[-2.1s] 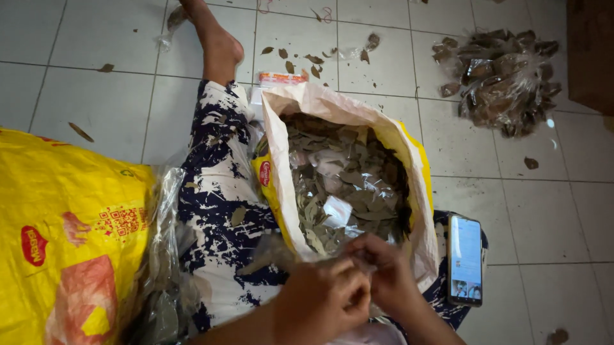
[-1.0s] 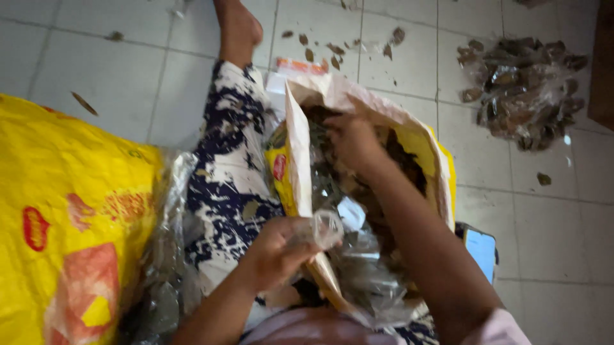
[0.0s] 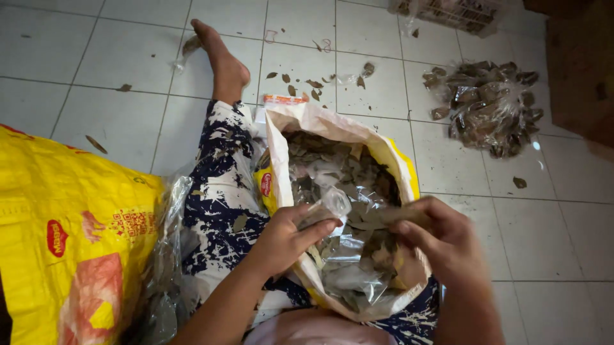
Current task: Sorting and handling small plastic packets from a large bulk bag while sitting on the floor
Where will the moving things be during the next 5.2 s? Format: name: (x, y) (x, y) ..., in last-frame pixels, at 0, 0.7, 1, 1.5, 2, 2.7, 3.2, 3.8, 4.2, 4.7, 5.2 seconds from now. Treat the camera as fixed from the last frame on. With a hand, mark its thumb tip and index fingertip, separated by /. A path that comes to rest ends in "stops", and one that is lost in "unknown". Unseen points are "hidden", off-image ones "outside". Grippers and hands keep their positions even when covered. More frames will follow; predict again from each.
small clear plastic packet: (324, 210) (352, 244) (351, 250) (369, 231) (360, 244) (384, 255) (406, 266) (386, 255) (455, 227) (412, 255) (355, 277)
dried bay leaves: (395, 215) (395, 233) hidden hidden hidden hidden hidden hidden hidden hidden hidden
left hand: (332, 227)/(334, 227) (354, 262)/(348, 261) (356, 275)/(361, 263) (348, 246)/(342, 267) (360, 256)/(372, 240) (359, 286)/(348, 287) (379, 277)/(389, 268) (384, 276)/(386, 271) (355, 275)/(344, 290) (414, 290)/(421, 242) (373, 233)/(345, 257)
right hand: (398, 226)/(402, 220) (392, 247)/(394, 209) (376, 252)/(382, 247) (438, 200)/(438, 202) (407, 239)/(397, 218) (393, 303)/(377, 287) (447, 272)/(451, 261) (520, 249)/(510, 256) (573, 272)/(553, 242) (418, 274)/(402, 261) (424, 334)/(385, 313)

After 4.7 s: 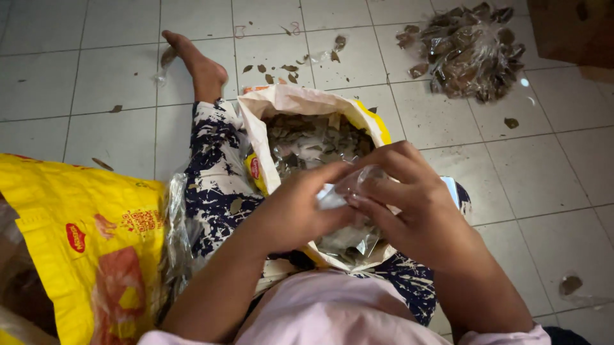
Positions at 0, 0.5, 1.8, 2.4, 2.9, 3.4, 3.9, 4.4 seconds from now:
small clear plastic packet: (353, 186) (326, 223) (308, 244) (317, 174) (334, 200) (347, 208) (341, 216) (325, 193)
left hand: (363, 216)/(367, 177) (350, 189)/(330, 217) (342, 203)/(339, 219) (325, 194)/(326, 222) (320, 180)/(327, 183) (340, 222)/(339, 212) (338, 219)/(343, 202) (315, 195)/(328, 206)
right hand: (352, 197)/(341, 190) (355, 239)/(335, 236) (341, 213)/(341, 203) (345, 208)/(333, 184) (328, 217)/(323, 241) (340, 210)/(337, 200) (349, 209)/(346, 201) (330, 183)/(332, 184)

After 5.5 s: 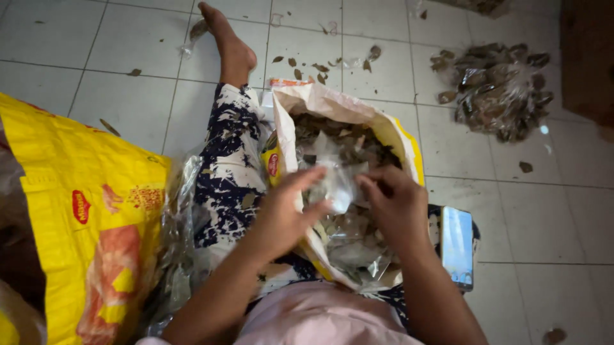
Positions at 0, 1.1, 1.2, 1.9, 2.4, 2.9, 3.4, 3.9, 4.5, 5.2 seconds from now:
small clear plastic packet: (338, 182) (367, 216) (365, 226) (364, 277) (354, 257) (333, 239) (323, 224) (327, 207) (338, 185) (341, 187)
dried bay leaves: hidden hidden hidden hidden hidden hidden hidden (375, 185) (360, 197) (357, 200)
left hand: (336, 206)/(328, 172) (369, 215)/(362, 227) (367, 219)/(366, 225) (363, 272)/(379, 265) (357, 264)/(366, 259) (340, 235)/(344, 237) (328, 232)/(332, 223) (333, 220)/(332, 207) (348, 199)/(342, 194) (345, 199)/(349, 200)
right hand: (355, 180)/(363, 177) (384, 188)/(385, 221) (376, 204)/(384, 227) (395, 302)/(433, 313) (381, 222)/(379, 214) (381, 179)/(385, 177) (374, 178)/(385, 164) (383, 196)/(384, 186) (373, 198)/(375, 189) (357, 202)/(355, 197)

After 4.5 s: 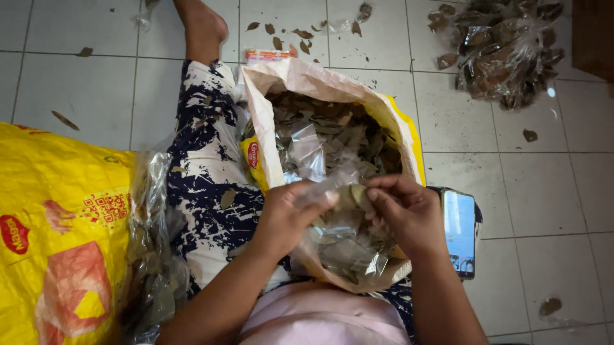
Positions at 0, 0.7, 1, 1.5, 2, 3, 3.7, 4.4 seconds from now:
small clear plastic packet: (326, 188) (330, 190) (333, 201) (329, 197) (300, 196) (349, 255) (347, 265) (351, 276)
dried bay leaves: (353, 196) (349, 203) (355, 204) (351, 201) (365, 225) (405, 299) (377, 263) hidden
left hand: (338, 205)/(332, 197) (335, 205)/(340, 204) (334, 215)/(338, 200) (332, 203)/(330, 194) (317, 208)/(315, 199) (357, 259)/(363, 254) (357, 270)/(361, 265) (340, 325)/(352, 307)
right hand: (368, 197)/(370, 186) (349, 207)/(347, 200) (355, 207)/(354, 192) (366, 197)/(360, 188) (480, 140)/(460, 155) (434, 306)/(424, 284) (382, 279)/(386, 265) (374, 306)/(361, 277)

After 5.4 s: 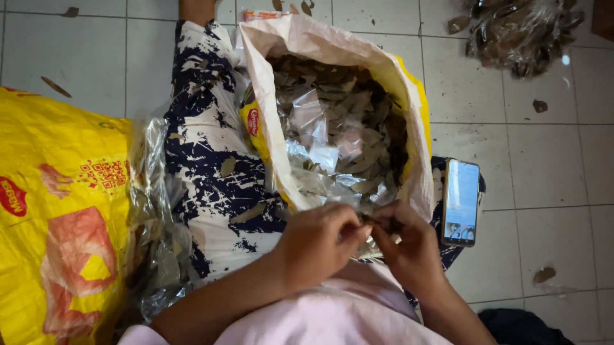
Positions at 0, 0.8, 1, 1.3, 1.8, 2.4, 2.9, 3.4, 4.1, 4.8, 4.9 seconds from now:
small clear plastic packet: (365, 230) (362, 256) (361, 263) (360, 274) (335, 211) (347, 175) (339, 149) (348, 163) (344, 171) (359, 175) (354, 175)
dried bay leaves: hidden hidden hidden hidden hidden (403, 176) (364, 169) (370, 179) (378, 193) (445, 186) (455, 188)
left hand: (367, 231)/(355, 231) (362, 259)/(358, 258) (367, 282)/(375, 252) (336, 285)/(351, 267) (332, 224)/(333, 222) (364, 205)/(363, 176) (341, 166)/(337, 165) (351, 180)/(351, 180) (350, 190)/(350, 185) (343, 182)/(353, 174) (343, 190)/(352, 176)
right hand: (369, 228)/(371, 223) (362, 248)/(355, 239) (350, 261)/(346, 255) (350, 269)/(353, 259) (372, 174)/(357, 153) (374, 183)/(384, 182) (364, 185)/(368, 165) (363, 183)/(371, 165) (379, 199)/(386, 194) (430, 186)/(428, 183) (441, 194)/(438, 186)

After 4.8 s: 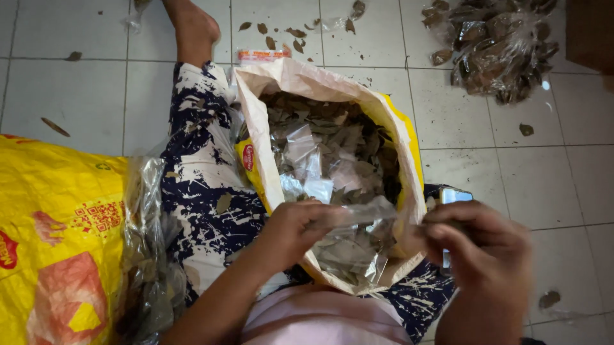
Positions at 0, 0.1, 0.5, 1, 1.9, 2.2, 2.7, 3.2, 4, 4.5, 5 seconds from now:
small clear plastic packet: (353, 214) (348, 214) (356, 240) (351, 240) (359, 245) (355, 240) (331, 206) (326, 205) (296, 173) (302, 175) (317, 184)
dried bay leaves: (436, 228) (445, 233) (415, 255) (413, 237) hidden hidden hidden hidden hidden hidden hidden
left hand: (337, 222)/(347, 212) (337, 229)/(346, 215) (345, 247)/(355, 226) (345, 253)/(357, 232) (356, 277)/(364, 260) (349, 278)/(360, 253) (326, 234)/(338, 233) (325, 240)/(332, 218) (305, 205)/(305, 199) (316, 206)/(313, 201) (328, 221)/(323, 211)
right hand: (422, 228)/(420, 225) (433, 239)/(430, 230) (428, 261)/(425, 255) (432, 252)/(427, 239) (408, 250)/(395, 220) (387, 250)/(371, 196) (392, 177)/(385, 168) (372, 219)/(372, 211) (319, 219)/(319, 213) (356, 202)/(365, 192) (347, 209)/(346, 198)

